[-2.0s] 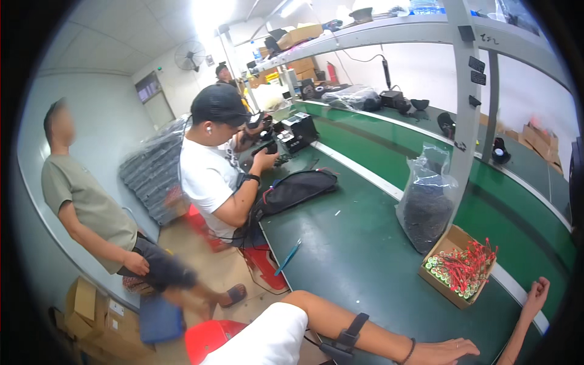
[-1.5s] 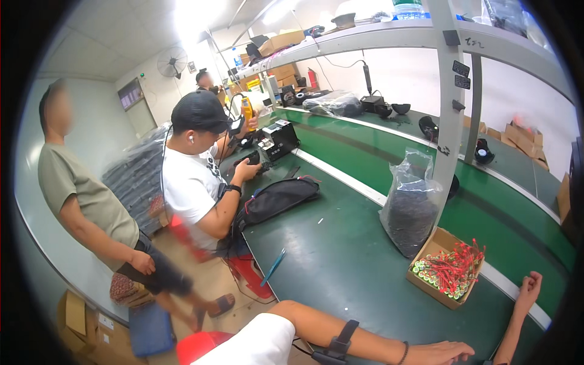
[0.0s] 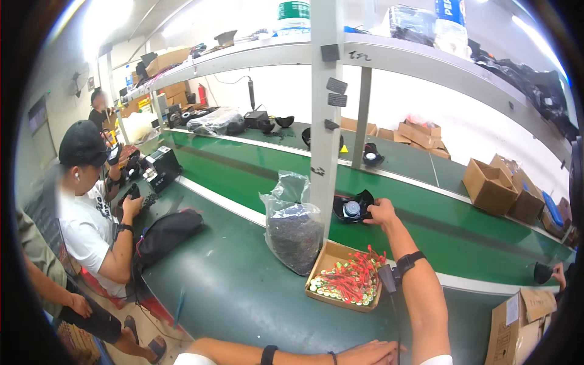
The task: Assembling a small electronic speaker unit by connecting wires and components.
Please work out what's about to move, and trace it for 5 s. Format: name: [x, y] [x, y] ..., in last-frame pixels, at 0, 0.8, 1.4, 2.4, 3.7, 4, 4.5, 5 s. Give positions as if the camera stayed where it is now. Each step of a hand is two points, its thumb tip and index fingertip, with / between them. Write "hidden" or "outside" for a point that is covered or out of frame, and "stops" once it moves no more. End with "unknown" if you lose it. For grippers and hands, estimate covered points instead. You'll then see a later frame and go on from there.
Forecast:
black speaker housing: [352, 207] [410, 344] [396, 338] [402, 339] [411, 337] stops
green battery with red wire: hidden hidden hidden [329, 262] [412, 343] [400, 354] [396, 358] [396, 359]
left hand: [392, 359]/[402, 352] [397, 349]/[395, 307] [396, 348]/[398, 310] [401, 349]/[406, 311] [392, 363]/[399, 313] outside/[401, 316] outside/[404, 320] outside/[407, 322]
right hand: [366, 208]/[369, 204] [395, 327]/[385, 320] [318, 267]/[319, 260] [333, 271]/[326, 266] [413, 348]/[424, 338] [397, 361]/[410, 353] outside/[403, 359] outside

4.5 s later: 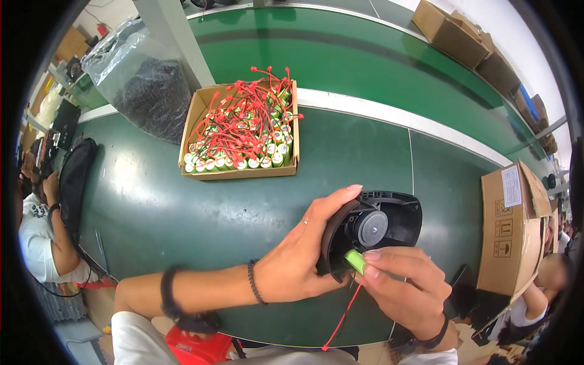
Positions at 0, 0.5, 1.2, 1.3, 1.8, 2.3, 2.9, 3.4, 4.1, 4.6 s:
black speaker housing: [371, 230] [374, 232] [373, 234] [374, 234] [363, 226] [358, 230] [327, 215] [323, 202] [401, 69] [429, 80]
green battery with red wire: [357, 262] [357, 265] [354, 264] [356, 265] [345, 250] [334, 248] [316, 236] [309, 211] hidden hidden
left hand: [350, 272]/[355, 187] [356, 275]/[362, 191] [354, 271]/[354, 190] [354, 273]/[355, 192] [345, 263]/[345, 182] [345, 261]/[346, 184] [335, 241]/[322, 176] [312, 226]/[302, 163] [319, 228]/[324, 178] [325, 235]/[336, 196]
right hand: [360, 279]/[368, 268] [360, 283]/[361, 283] [357, 276]/[365, 274] [355, 275]/[363, 273] [355, 274]/[374, 236] [368, 258]/[389, 202] [342, 248]/[378, 196] [352, 244]/[382, 182] [387, 80]/[435, 85] [421, 80]/[428, 93]

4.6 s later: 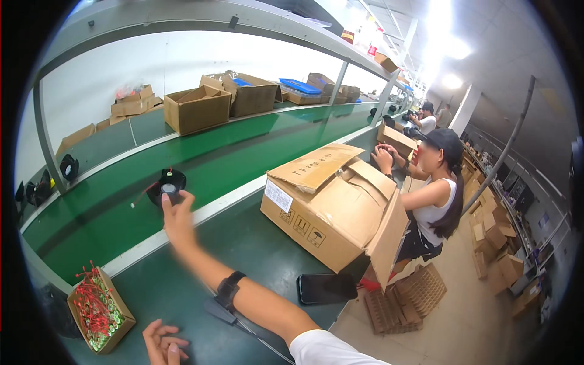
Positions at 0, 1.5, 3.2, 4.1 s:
black speaker housing: [168, 188] [202, 168] [256, 145] [256, 145]
left hand: [173, 344]/[160, 319] [194, 335]/[178, 312] [198, 340]/[189, 322] unknown
right hand: [162, 196]/[179, 194] [189, 189]/[208, 174] [163, 215]/[174, 218] [161, 214]/[173, 217]

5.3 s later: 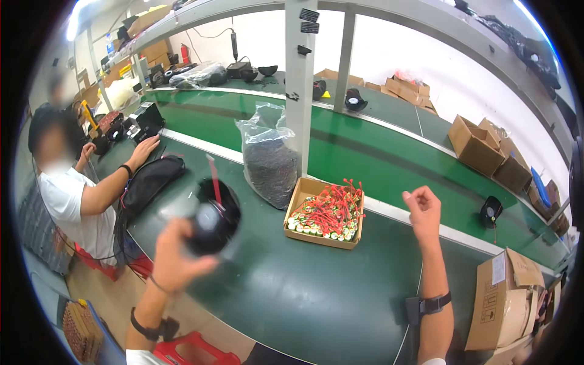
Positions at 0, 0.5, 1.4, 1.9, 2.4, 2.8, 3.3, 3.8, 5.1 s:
black speaker housing: [212, 217] [319, 295] [369, 280] [380, 279] [380, 279] [380, 279] [381, 279] [358, 284] [379, 284]
green battery with red wire: hidden hidden [407, 180] [409, 252] [411, 261] [413, 268] [415, 277] [391, 302] [352, 305]
left hand: [219, 261]/[187, 236] [306, 323]/[302, 283] [351, 301]/[361, 252] [347, 295]/[354, 246] [336, 292]/[349, 247] [334, 297]/[347, 249] [348, 303]/[362, 248] [341, 314]/[359, 255] [340, 324]/[364, 268]
right hand: [405, 194]/[411, 203] [295, 220]/[297, 214] [408, 191]/[409, 177] [407, 272]/[416, 254] [385, 279]/[404, 269] [400, 272]/[406, 266] [415, 283]/[430, 272] [390, 310]/[407, 299] [354, 322]/[356, 311]

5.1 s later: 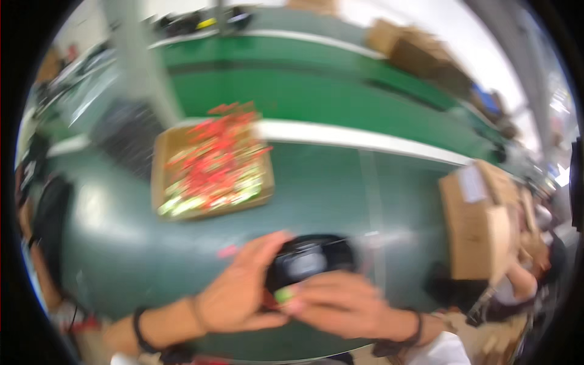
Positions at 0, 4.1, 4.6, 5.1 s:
black speaker housing: [310, 265] [317, 235] [318, 237] [312, 241]
right hand: [300, 316]/[294, 307] [265, 303]/[254, 290] stops

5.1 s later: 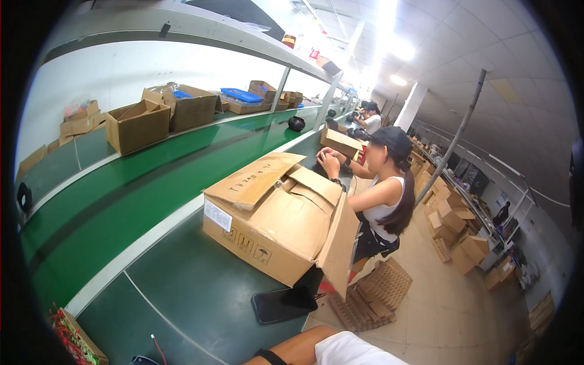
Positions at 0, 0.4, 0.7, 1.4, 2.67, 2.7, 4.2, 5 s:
black speaker housing: [144, 360] outside outside outside outside outside outside outside

